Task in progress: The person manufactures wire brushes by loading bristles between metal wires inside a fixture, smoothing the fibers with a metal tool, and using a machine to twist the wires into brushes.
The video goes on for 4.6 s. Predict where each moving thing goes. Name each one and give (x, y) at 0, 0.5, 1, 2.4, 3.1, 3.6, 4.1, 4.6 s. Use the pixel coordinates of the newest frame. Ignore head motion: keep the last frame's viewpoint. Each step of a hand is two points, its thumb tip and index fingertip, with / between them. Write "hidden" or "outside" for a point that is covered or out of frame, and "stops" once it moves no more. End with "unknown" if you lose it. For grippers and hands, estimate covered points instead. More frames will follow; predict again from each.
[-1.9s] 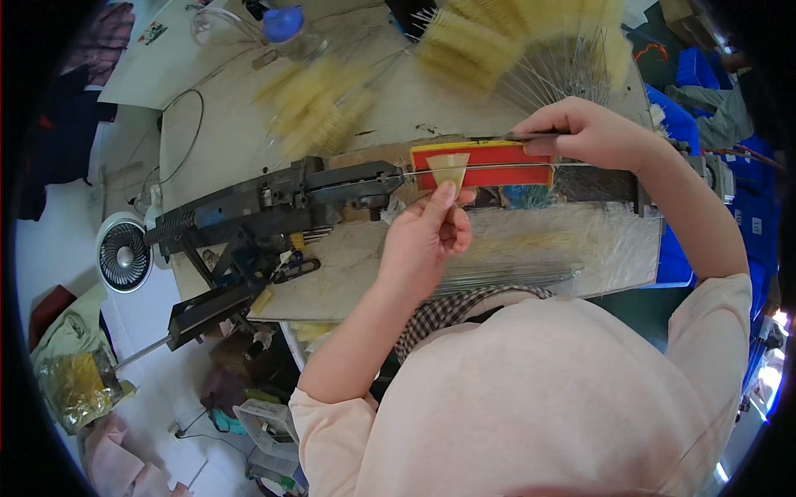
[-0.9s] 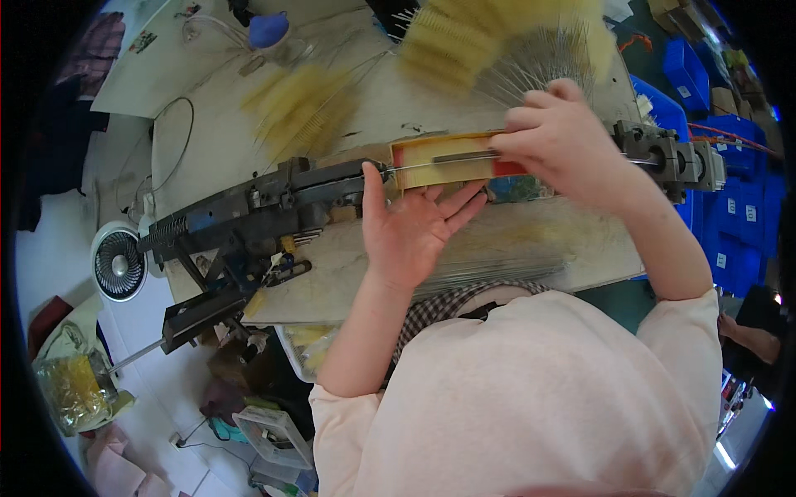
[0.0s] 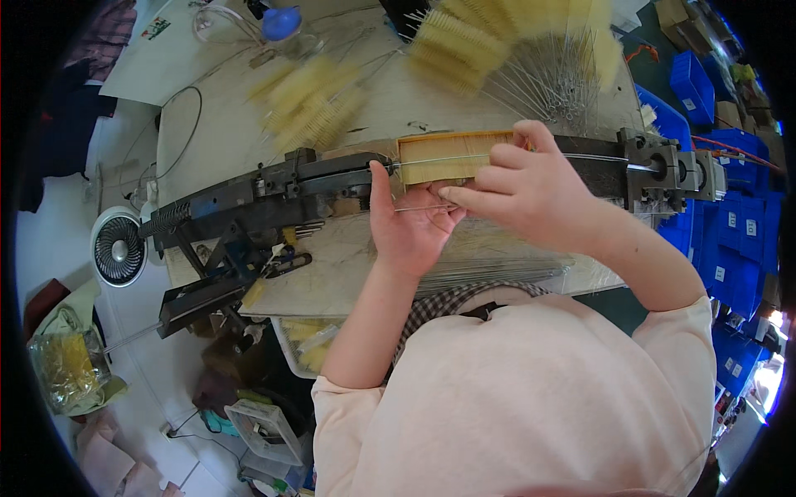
flat metal blade: (435, 206) (461, 154) (516, 164) (517, 149) (540, 152) (565, 253) (563, 267) (566, 265)
red and yellow tray: (460, 158) (460, 156) (458, 156) (457, 156) (459, 177) (459, 187) stops
yellow brush bristles: (448, 162) (453, 161) (476, 157) (481, 157) (512, 156) stops
left hand: (367, 165)/(447, 145) (370, 155)/(449, 141) (363, 161)/(439, 144) (376, 158)/(436, 145) (417, 161)/(444, 158) (270, 309)/(280, 294) (218, 339)/(233, 333) (296, 286)/(303, 272)
right hand: (490, 204)/(463, 195) (504, 161)/(493, 151) (542, 180)/(530, 167) (548, 215)/(527, 165) (559, 199)/(562, 144) (574, 255)/(570, 238) (575, 267)/(571, 257) (574, 271)/(571, 259)

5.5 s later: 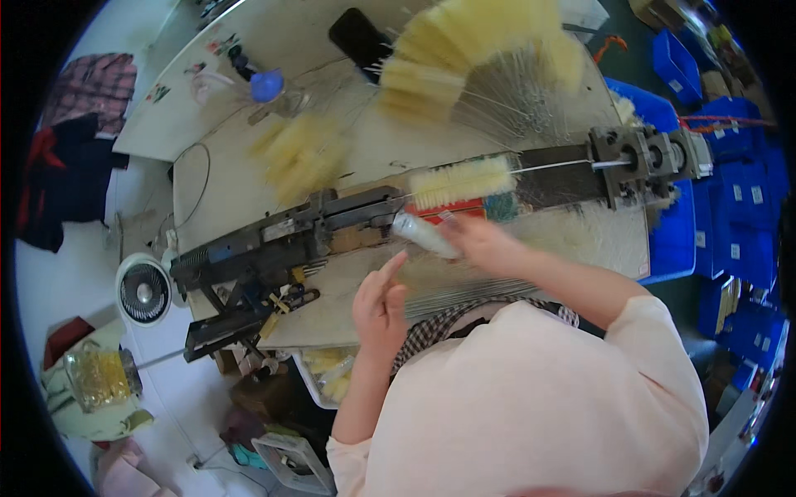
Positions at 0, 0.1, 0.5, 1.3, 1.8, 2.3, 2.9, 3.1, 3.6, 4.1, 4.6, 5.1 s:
flat metal blade: (438, 241) (500, 207) (561, 176) (552, 176) (643, 59) (392, 220) (398, 221) (417, 268) (478, 232) (534, 193) (493, 147) (473, 147)
red and yellow tray: (445, 212) (445, 212) (445, 212) (445, 212) (445, 212) (445, 212) (445, 212) (445, 212) (445, 212) (491, 227) (446, 158) (443, 188)
yellow brush bristles: (461, 181) (461, 181) (456, 151) hidden hidden hidden hidden hidden hidden hidden hidden hidden
yellow brush bristles: hidden hidden hidden hidden hidden hidden hidden hidden hidden (333, 273) (430, 183) (414, 202)
folded metal wire: (525, 170) (525, 170) (532, 147) hidden hidden hidden hidden hidden hidden hidden hidden hidden
folded metal wire: (538, 249) (548, 240) (494, 219) (498, 198) (489, 179) (506, 173) (498, 171) (456, 182) stops
white-wrapped clamp lever: (417, 230) (432, 235) (346, 260) (383, 251) (405, 246) (405, 246) (385, 239) (386, 236) (381, 243) (381, 243) (381, 243) hidden
left hand: (391, 280)/(391, 253) (445, 279)/(434, 245) (396, 276)/(356, 255) (445, 233)/(436, 229) (403, 214)/(405, 204) (360, 263)/(343, 245) (411, 234)/(388, 220) (415, 233)/(387, 217) (317, 286)/(338, 282) (331, 290)/(348, 291) (431, 197)/(449, 207) (362, 193)/(423, 178)
right hand: (438, 226)/(439, 233) (483, 211)/(476, 214) (575, 156)/(565, 148) (559, 167)/(529, 140) (614, 52)/(592, 25) (419, 208)/(413, 203) (414, 206)/(396, 197) (418, 241)/(387, 223) (481, 223)/(445, 202) (521, 207)/(510, 190) (494, 156)/(477, 138) (473, 164)/(469, 161)

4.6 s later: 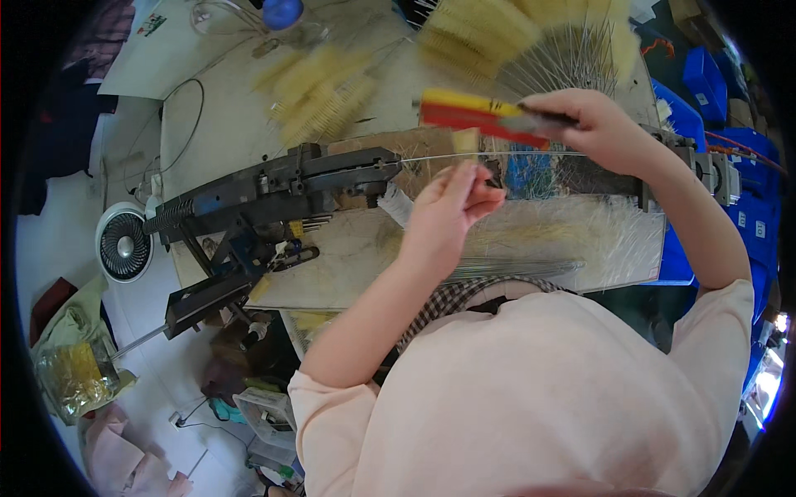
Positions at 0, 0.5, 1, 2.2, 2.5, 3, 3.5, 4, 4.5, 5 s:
flat metal blade: (542, 118) (520, 113) (453, 170) (480, 139) (519, 156) (481, 145) (537, 131) (525, 147) (525, 145) (573, 194)
red and yellow tray: (485, 119) (478, 152) (465, 148) (470, 149) (468, 148) (468, 149) (468, 150) (456, 150) (465, 151) (461, 175)
yellow brush bristles: (465, 144) (450, 165) (449, 157) (474, 157) (477, 156) (475, 155) (489, 158) (491, 158) (487, 164) (521, 156)
left hand: (466, 160)/(482, 174) (387, 146)/(458, 138) (374, 160)/(458, 137) (379, 151)/(454, 131) (375, 154)/(449, 132) (381, 149)/(453, 131) (380, 149)/(446, 130) (374, 157)/(434, 136) (398, 144)/(453, 136) (447, 206)/(448, 194)
right hand: (543, 128)/(526, 105) (520, 132)/(510, 127) (513, 176)/(489, 161) (531, 151)/(519, 142) (551, 171)/(531, 161) (524, 152)/(519, 142) (548, 145)/(542, 136) (564, 210)/(543, 157) (559, 210)/(540, 157) (581, 213)/(580, 186)

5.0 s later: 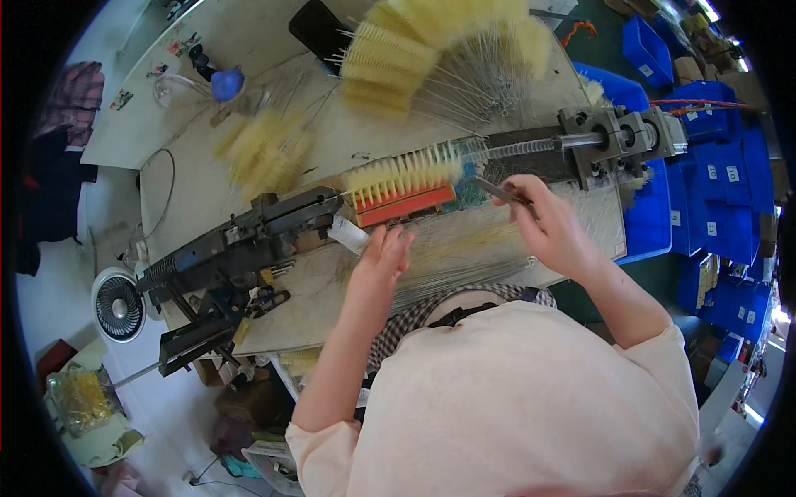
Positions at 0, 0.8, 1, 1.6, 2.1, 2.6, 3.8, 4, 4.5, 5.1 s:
flat metal blade: (502, 194) (536, 262) (541, 243) (510, 190) (493, 156) hidden (363, 219) (359, 207) (391, 266) (464, 186)
folded metal wire: hidden hidden (458, 272) (483, 260) (519, 242) (491, 170) (472, 158) (474, 153) (433, 165) (433, 165)
white-wrapped clamp lever: (350, 235) (350, 235) (350, 235) (350, 235) (384, 230) (340, 242) (375, 239) (375, 240) (349, 230) (348, 239)
left hand: (391, 231)/(396, 222) (221, 379)/(235, 372) (223, 380)/(239, 377) (368, 279)/(373, 263) (429, 250)/(418, 219) (390, 273)/(358, 250) (338, 258)/(329, 244) (363, 223)/(374, 204) (378, 223)/(343, 213) (273, 306)/(297, 301)
right hand: (514, 209)/(508, 184) (549, 264)/(541, 253) (547, 242)/(544, 235) (475, 202)/(450, 176) (474, 169)/(464, 164) (519, 92)/(508, 81) (383, 198)/(376, 192) (375, 192)/(360, 187) (396, 235)/(366, 219) (479, 182)/(446, 154)

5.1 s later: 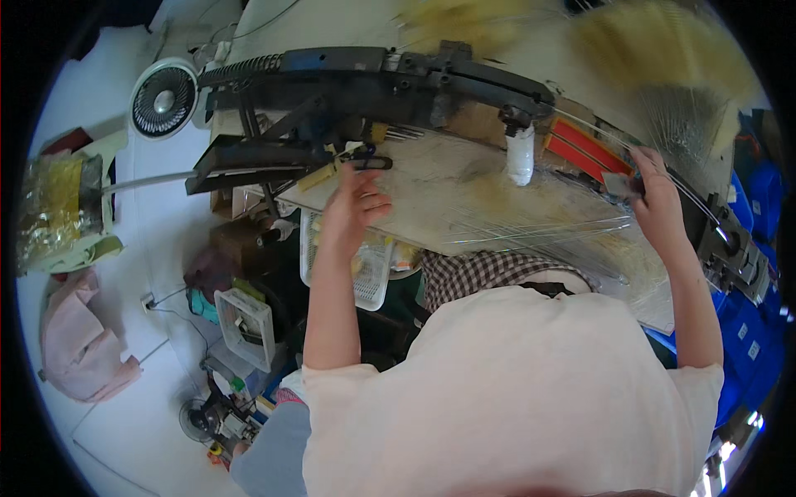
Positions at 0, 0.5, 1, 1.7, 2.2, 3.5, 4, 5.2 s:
flat metal blade: (622, 185) (616, 169) (610, 160) (682, 146) (646, 128) (619, 131) (604, 133) (583, 147)
red and yellow tray: (587, 154) (587, 154) (581, 158) (633, 106) (602, 145) (603, 143) (598, 137) (600, 134)
yellow brush bristles: hidden hidden (351, 149) (644, 149) (601, 133) (637, 148) (634, 146) (627, 134)
left hand: (363, 170)/(386, 177) (322, 207)/(322, 199) (342, 160)/(360, 163) (631, 170)/(628, 193) (573, 139)/(584, 167) (536, 90)/(589, 117) (534, 91)/(589, 117) (526, 93)/(588, 118)
right hand: (634, 192)/(627, 149) (630, 179)/(623, 151) (618, 175)/(616, 152) (669, 152)/(664, 121) (636, 142)/(623, 137) (652, 162)/(650, 153) (639, 154)/(640, 151) (628, 177)/(622, 160)

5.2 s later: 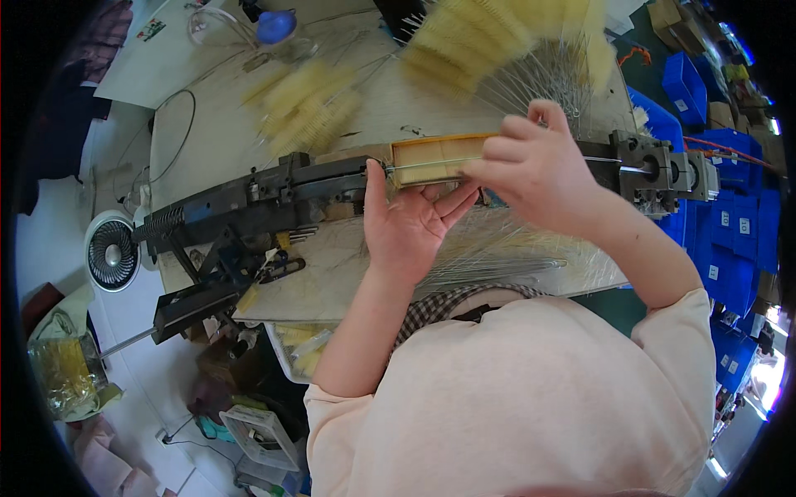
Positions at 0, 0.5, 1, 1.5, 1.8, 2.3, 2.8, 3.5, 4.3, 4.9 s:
flat metal blade: (438, 181) (468, 144) (512, 174) (505, 151) (504, 151) (574, 182) (528, 232) (626, 236) (503, 184) hidden
red and yellow tray: (450, 159) (460, 161) (460, 158) (462, 158) (462, 159) (457, 186) stops
yellow brush bristles: (442, 163) (464, 166) (463, 164) (469, 163) (469, 164) (505, 160) (505, 160) (505, 160) (505, 160) hidden
folded metal wire: hidden hidden hidden hidden hidden hidden hidden (541, 233) (533, 247) (522, 143)
white-wrapped clamp lever: (416, 211) (416, 211) (416, 211) (416, 211) (416, 211) (416, 211) (416, 211) (416, 211) (450, 213) (406, 216)
left hand: (363, 164)/(441, 147) (365, 161)/(440, 149) (364, 164)/(426, 148) (374, 159)/(432, 147) (382, 154)/(437, 150) (431, 204)/(430, 188) (239, 348)/(242, 335) (283, 280)/(292, 259) (442, 246)/(451, 213) (414, 246)/(401, 227)
right hand: (496, 182)/(479, 172) (515, 152)/(505, 143) (544, 207)/(532, 181) (540, 216)/(518, 163) (538, 218)/(517, 166) (576, 222)/(581, 186) (541, 230)/(535, 213) (630, 227)/(626, 206) (498, 203)/(492, 182) (576, 79)/(570, 66)

